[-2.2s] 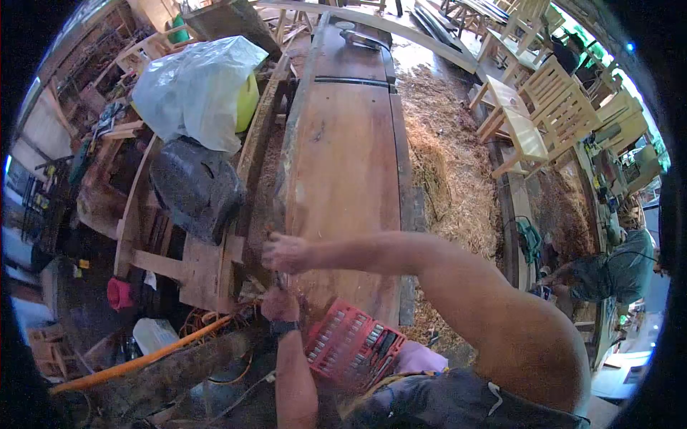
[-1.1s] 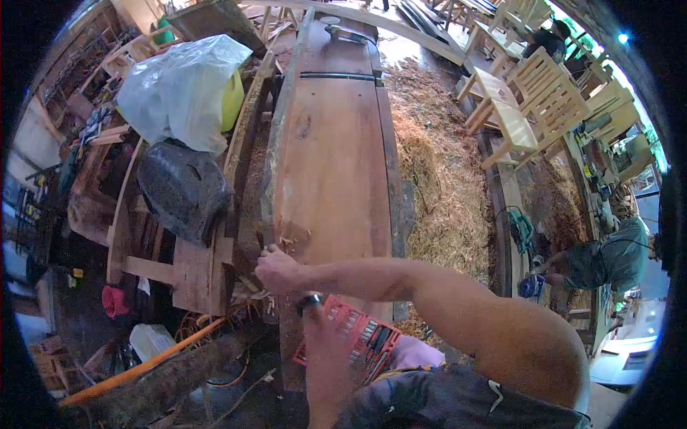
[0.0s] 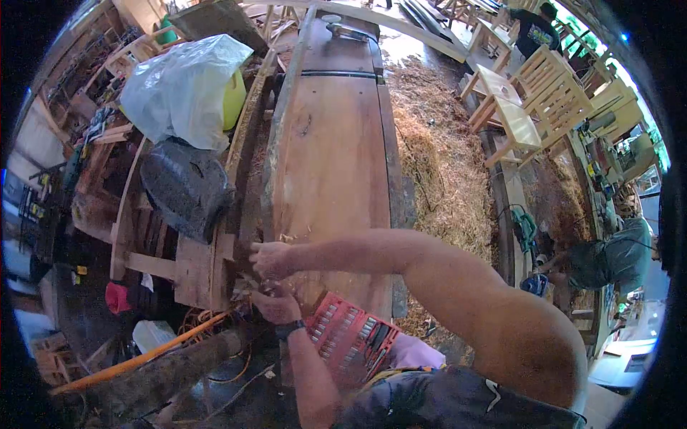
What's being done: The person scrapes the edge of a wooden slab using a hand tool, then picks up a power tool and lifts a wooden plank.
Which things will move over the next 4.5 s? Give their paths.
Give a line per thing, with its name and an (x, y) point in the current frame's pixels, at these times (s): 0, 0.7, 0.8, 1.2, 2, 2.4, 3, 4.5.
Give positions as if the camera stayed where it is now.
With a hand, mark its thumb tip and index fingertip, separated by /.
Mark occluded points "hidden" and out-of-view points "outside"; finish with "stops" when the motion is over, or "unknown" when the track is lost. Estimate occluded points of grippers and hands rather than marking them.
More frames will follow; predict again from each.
small metal wrench: hidden hidden hidden hidden (281, 286) (276, 282) (264, 267) hidden
slim metal socket driver: (255, 248) (256, 263) (263, 245) (257, 237) hidden hidden (277, 251) (260, 252)
left hand: (283, 277)/(273, 282) (294, 265)/(285, 270) (299, 270)/(287, 270) (274, 281)/(266, 285) (286, 289)/(280, 287) (279, 277)/(272, 273) (268, 268)/(259, 262) (258, 257)/(259, 259)
right hand: (273, 270)/(272, 267) (266, 267)/(271, 263) (270, 271)/(269, 265) (269, 269)/(260, 267) (294, 279)/(286, 272) (285, 276)/(279, 265) (278, 258)/(276, 253) (264, 265)/(273, 261)

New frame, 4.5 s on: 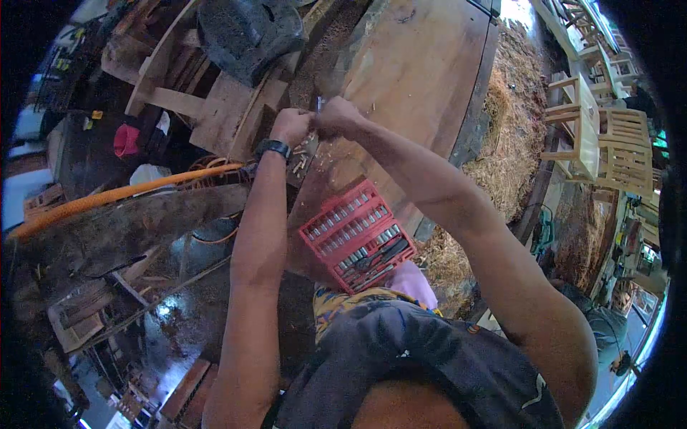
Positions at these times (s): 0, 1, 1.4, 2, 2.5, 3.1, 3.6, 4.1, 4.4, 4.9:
small metal wrench: hidden (314, 133) (317, 125) (324, 145) (316, 117) (318, 125) (289, 115) hidden hidden hidden
slim metal socket driver: (319, 106) hidden hidden hidden hidden hidden hidden (327, 126) (317, 120) (300, 110)
left hand: (312, 112)/(310, 116) (324, 139)/(312, 131) (323, 122)/(310, 120) (329, 143)/(325, 145) (320, 118)/(312, 116) (319, 127)/(315, 120) (315, 115)/(307, 122) (325, 121)/(318, 125) (322, 127)/(311, 129) (316, 134)/(309, 124)
right hand: (317, 121)/(328, 121) (324, 117)/(324, 114) (355, 170)/(350, 164) (340, 168)/(340, 154) (417, 199)/(417, 189) (435, 213)/(431, 204) (380, 182)/(378, 167) (327, 138)/(323, 126) (336, 121)/(326, 115) (310, 123)/(314, 119)

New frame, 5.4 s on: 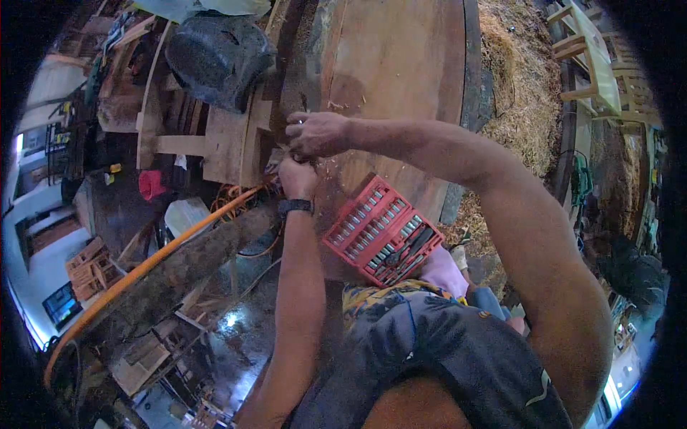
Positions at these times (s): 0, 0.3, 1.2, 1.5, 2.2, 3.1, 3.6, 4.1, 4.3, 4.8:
small metal wrench: hidden (294, 155) hidden hidden (292, 118) (294, 127) (295, 129) (301, 140) (310, 138) (317, 151)
slim metal socket driver: (299, 122) (304, 110) (377, 145) (369, 127) (306, 110) (305, 126) (309, 131) (301, 127) (301, 120) (302, 117)
left hand: (308, 156)/(300, 147) (305, 151)/(293, 139) (314, 129)/(307, 131) (313, 123)/(310, 127) (289, 122)/(289, 111) (285, 130)/(291, 120) (289, 129)/(293, 119) (297, 147)/(297, 147) (315, 142)/(311, 146) (321, 145)/(305, 144)
right hand: (312, 150)/(306, 150) (312, 140)/(310, 139) (376, 158)/(379, 151) (369, 143)/(368, 138) (313, 119)/(310, 115) (315, 130)/(316, 125) (318, 138)/(321, 133) (311, 122)/(308, 121) (304, 118)/(298, 112) (303, 124)/(305, 112)

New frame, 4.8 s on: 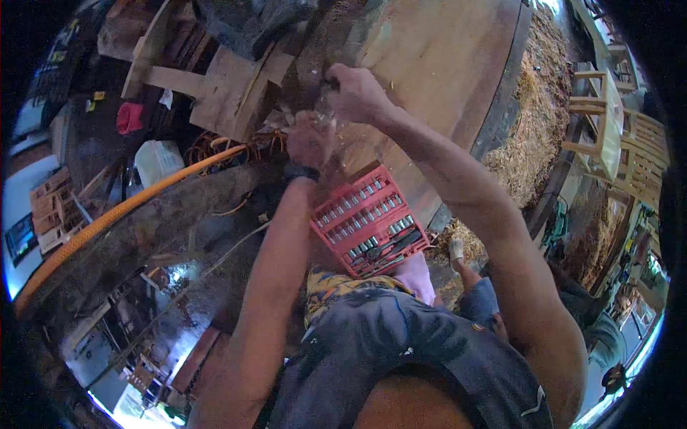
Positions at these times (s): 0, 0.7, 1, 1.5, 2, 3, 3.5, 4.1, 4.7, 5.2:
long rough wooden plank: (363, 17) (363, 17) outside outside outside outside outside outside outside outside
slim metal socket driver: (331, 83) (353, 95) (362, 99) hidden hidden hidden hidden hidden hidden hidden
left hand: (337, 118)/(319, 111) (341, 106)/(319, 98) (344, 109)/(327, 98) (357, 117)/(345, 98) (384, 129)/(373, 112) (395, 130)/(383, 120) (395, 123)/(386, 118) (405, 119)/(393, 117) (380, 128)/(357, 125) (395, 113)/(371, 119)
right hand: (331, 90)/(336, 78) (348, 97)/(352, 90) (357, 99)/(359, 93) (367, 112)/(363, 108) (374, 126)/(368, 121) (396, 146)/(395, 145) (467, 228)/(460, 225) (488, 253)/(489, 252) (555, 103)/(552, 103) outside

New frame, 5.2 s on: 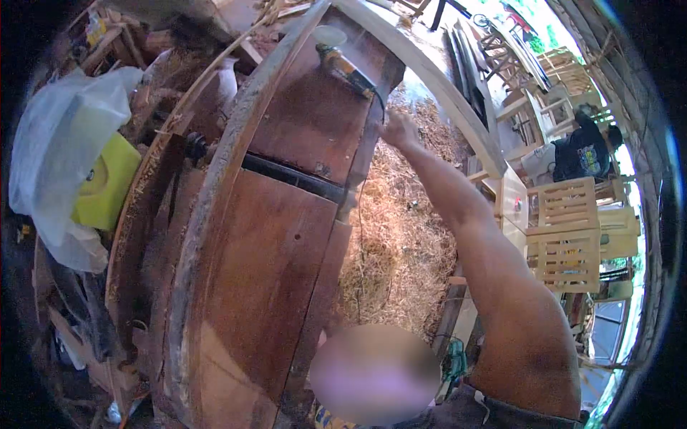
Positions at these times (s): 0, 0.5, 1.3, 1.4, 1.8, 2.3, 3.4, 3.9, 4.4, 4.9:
long rough wooden plank: (213, 193) (213, 211) (256, 193) (263, 203) (367, 254) (472, 268) (548, 244) (542, 235) (549, 244) (543, 246)
orange and black angle grinder: (343, 68) (340, 65) (431, 220) (451, 253) (495, 322) (508, 348) (521, 362) (512, 368) (513, 376) (532, 359)
left hand: (207, 409)/(195, 408) (223, 408)/(213, 411) (261, 414)/(253, 416) (276, 420)/(268, 423) (392, 418)/(376, 413) (455, 374)/(448, 367) (529, 290)/(524, 292) (529, 276)/(529, 276) (534, 276)/(531, 274) (444, 343)/(444, 346)
right hand: (375, 122)/(389, 108) (350, 86)/(366, 79) (435, 252)/(432, 244) (451, 285)/(449, 275) (491, 343)/(490, 338) (501, 365)/(499, 359) (513, 379)/(507, 379) (502, 387)/(498, 386) (505, 394)/(501, 392) (519, 373)/(515, 373)

